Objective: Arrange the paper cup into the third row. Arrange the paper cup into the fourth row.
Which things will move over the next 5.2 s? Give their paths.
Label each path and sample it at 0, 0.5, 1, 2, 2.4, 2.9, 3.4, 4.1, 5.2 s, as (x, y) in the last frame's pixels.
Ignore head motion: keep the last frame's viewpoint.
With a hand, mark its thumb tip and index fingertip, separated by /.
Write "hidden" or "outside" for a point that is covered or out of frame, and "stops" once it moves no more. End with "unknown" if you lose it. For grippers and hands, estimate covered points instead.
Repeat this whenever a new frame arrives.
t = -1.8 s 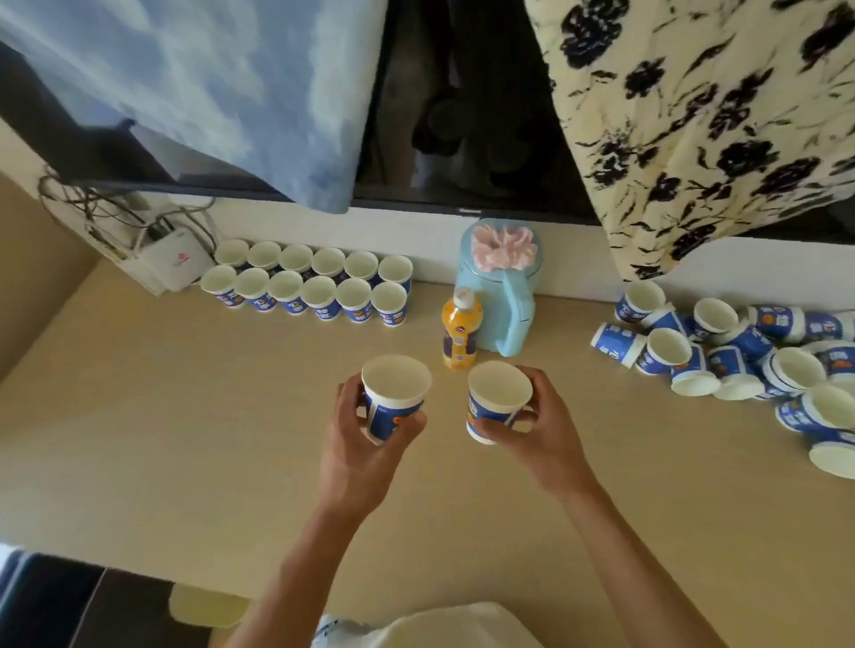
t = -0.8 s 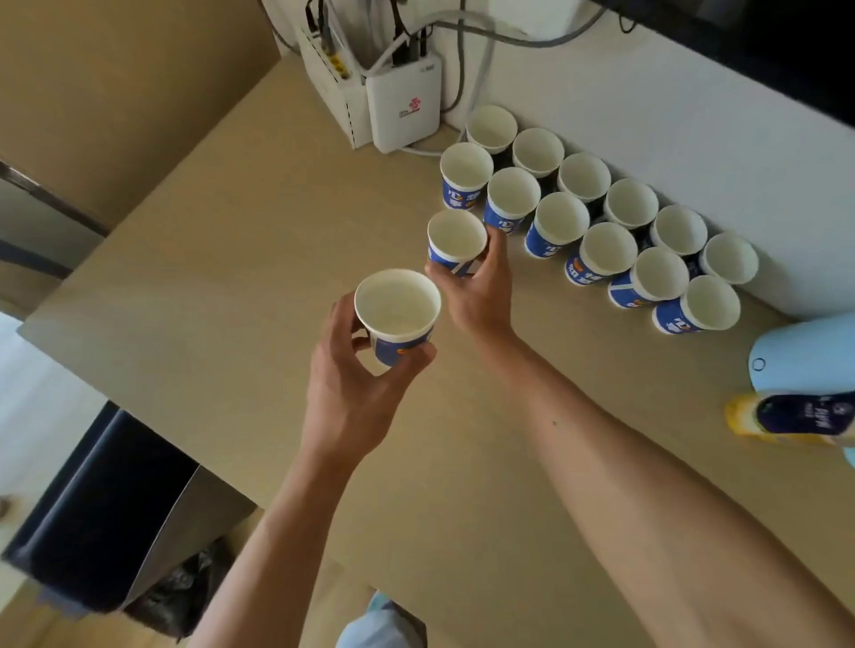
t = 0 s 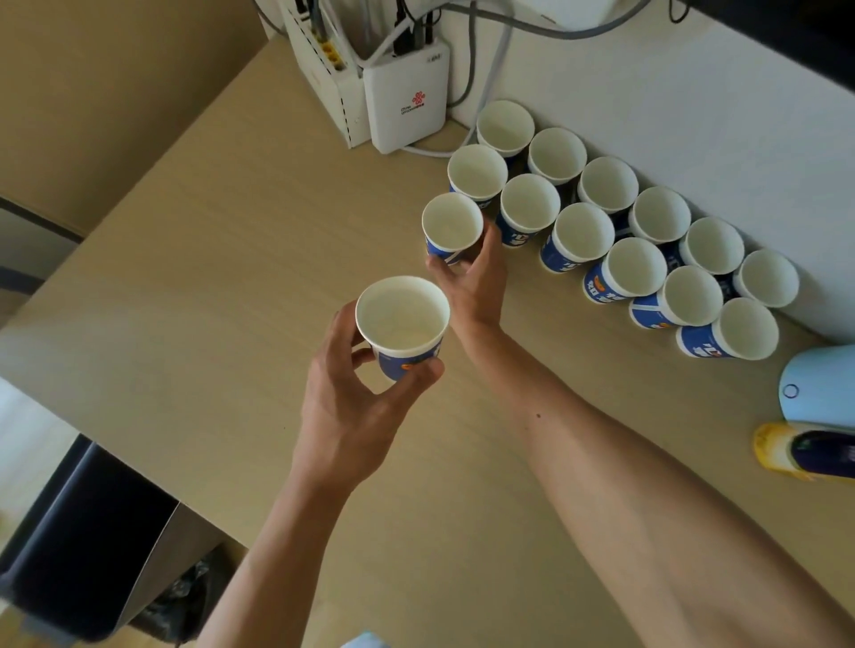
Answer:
blue and white paper cup: (403, 326) (435, 327) (511, 288) (502, 260) stops
left hand: (433, 360)/(400, 302) (455, 359)/(417, 304) (488, 367)/(457, 303) (476, 390)/(461, 346) (639, 450)/(616, 392) outside outside outside outside
right hand: (431, 257)/(471, 224) (468, 346)/(459, 308) (488, 305)/(526, 271) (492, 309)/(534, 280) (640, 422)/(687, 391) outside outside outside outside

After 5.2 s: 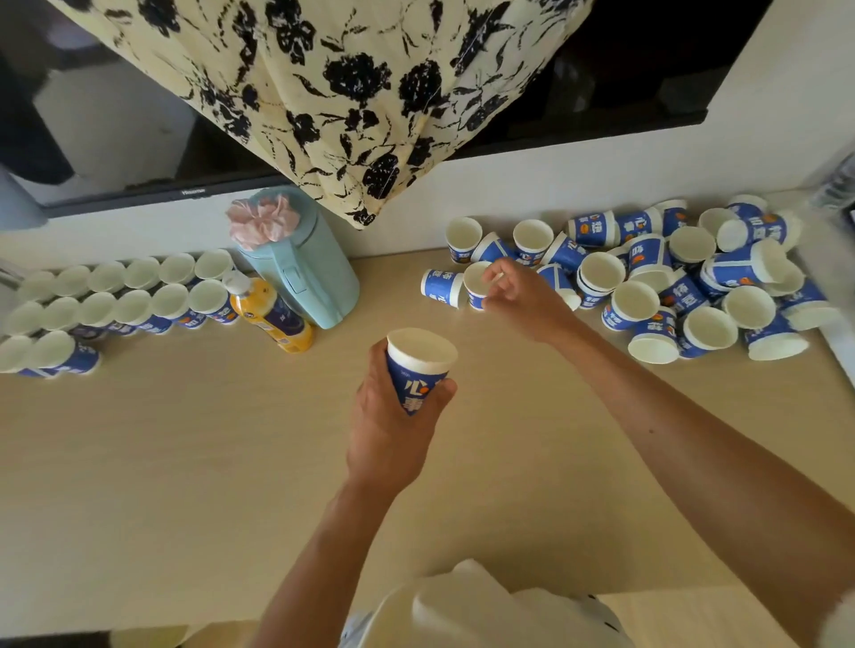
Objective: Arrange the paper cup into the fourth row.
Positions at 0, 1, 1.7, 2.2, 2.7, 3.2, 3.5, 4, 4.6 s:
blue and white paper cup: (480, 286) (490, 324) (292, 393) (115, 387) (90, 366) (121, 349) (130, 345) stops
blue and white paper cup: (418, 369) (391, 388) (167, 428) outside outside outside outside outside (16, 395)
left hand: (448, 382)/(412, 351) (423, 401)/(390, 370) (204, 434)/(163, 408) (12, 443)/outside outside outside outside outside (23, 399)/(11, 382)
right hand: (486, 301)/(484, 283) (492, 326)/(509, 318) (265, 420)/(294, 367) (77, 417)/(101, 370) (51, 388)/(80, 356) (86, 372)/(115, 337) (96, 369)/(126, 336) (111, 371)/(138, 340) (33, 401)/(68, 389)

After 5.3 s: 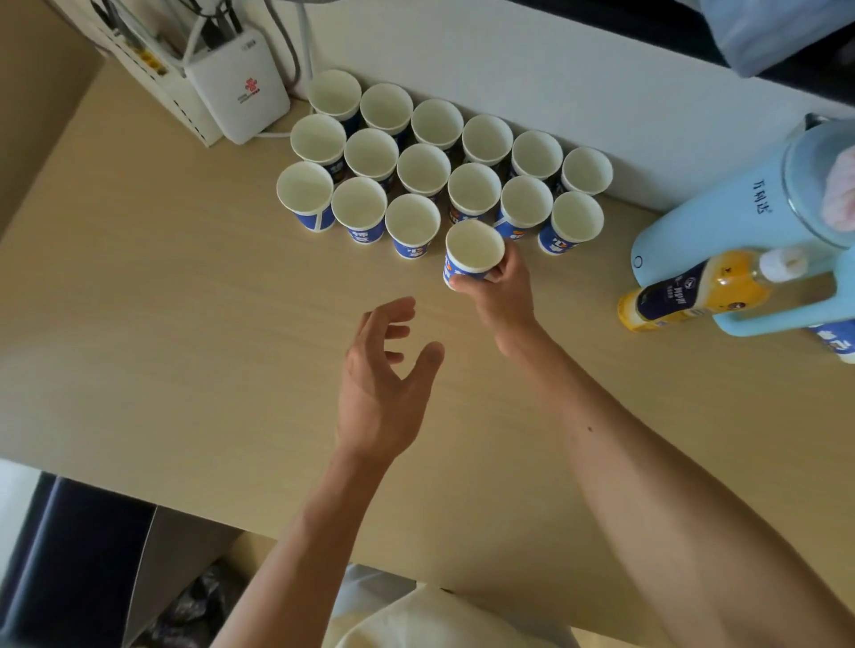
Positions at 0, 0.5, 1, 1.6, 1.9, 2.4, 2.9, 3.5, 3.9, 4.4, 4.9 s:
left hand: (436, 342)/(415, 301) (406, 327)/(389, 292) (421, 330)/(402, 294) (616, 376)/(593, 329) outside outside outside outside outside outside outside
right hand: (449, 281)/(475, 245) (441, 274)/(471, 236) (449, 284)/(484, 254) (637, 320)/(671, 299) (850, 408)/outside outside outside outside outside outside outside

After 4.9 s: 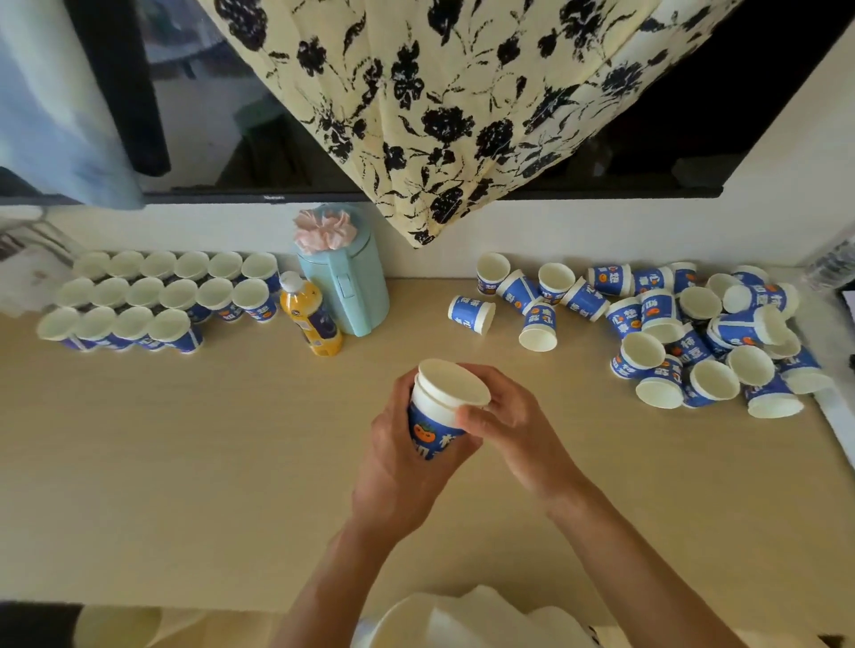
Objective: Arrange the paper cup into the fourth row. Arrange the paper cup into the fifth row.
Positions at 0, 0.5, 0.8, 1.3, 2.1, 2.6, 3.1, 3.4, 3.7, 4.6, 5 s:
blue and white paper cup: (448, 393) (307, 366) (215, 366) (191, 337) (212, 332) stops
blue and white paper cup: (434, 425) (278, 437) (137, 429) (86, 384) (78, 377) (95, 371) (134, 359) (193, 350) (239, 336) (246, 329) (248, 329)
left hand: (478, 435)/(441, 375) (313, 453)/(276, 404) (177, 434)/(142, 403) (116, 390)/(88, 371) (104, 383)/(85, 363) (119, 380)/(102, 361) (130, 355)/(141, 348) (146, 361)/(157, 353) (144, 370)/(155, 363) (142, 371)/(152, 368) (158, 366)/(167, 358)
right hand: (455, 413)/(447, 375) (286, 360)/(319, 339) (202, 375)/(225, 345) (184, 358)/(203, 324) (208, 354)/(233, 323) (210, 354)/(237, 329) (133, 350)/(163, 357) (176, 354)/(212, 347) (225, 351)/(256, 331) (239, 350)/(265, 323) (246, 373)/(278, 352)

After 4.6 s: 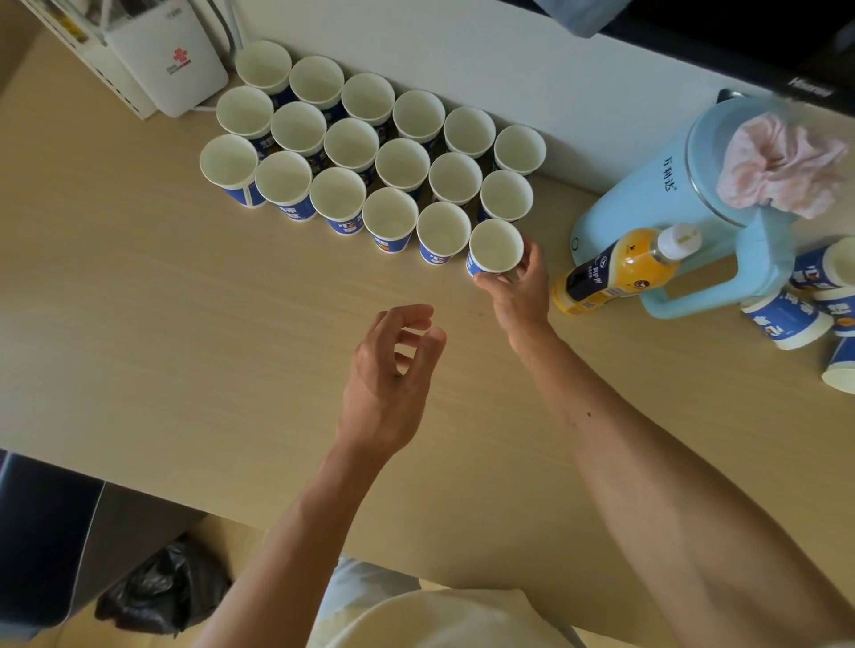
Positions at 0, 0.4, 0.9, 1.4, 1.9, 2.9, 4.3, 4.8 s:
left hand: (434, 325)/(435, 316) (466, 329)/(466, 312) (696, 404)/(707, 390) outside outside outside outside outside
right hand: (474, 277)/(509, 243) (496, 322)/(530, 299) (758, 439)/(794, 418) outside outside outside outside outside

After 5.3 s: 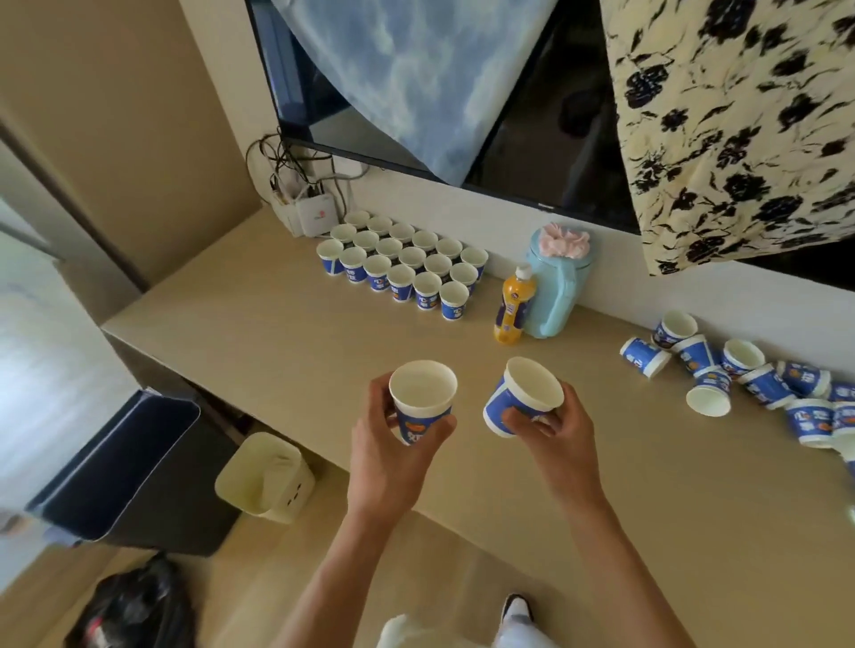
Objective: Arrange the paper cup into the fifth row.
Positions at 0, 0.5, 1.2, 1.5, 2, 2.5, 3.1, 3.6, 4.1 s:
blue and white paper cup: (421, 399) (347, 348) (296, 271) (304, 271) (312, 273) stops
blue and white paper cup: (521, 397) (430, 333) (338, 249) (317, 243) (308, 245) (306, 242) (303, 244) (308, 250) (311, 256)
left hand: (452, 423)/(417, 381) (368, 356)/(338, 326) (308, 280)/(291, 259) (313, 279)/(300, 262) (321, 282)/(309, 267) (325, 288)/(315, 269) (319, 292)/(301, 269) (289, 287)/(278, 271) (269, 287)/(259, 272)
right hand: (502, 421)/(522, 384) (426, 354)/(445, 332) (344, 284)/(364, 272) (331, 281)/(351, 270) (323, 287)/(349, 279) (323, 286)/(350, 280) (321, 289)/(347, 282) (324, 287)/(348, 280) (328, 293)/(349, 281)

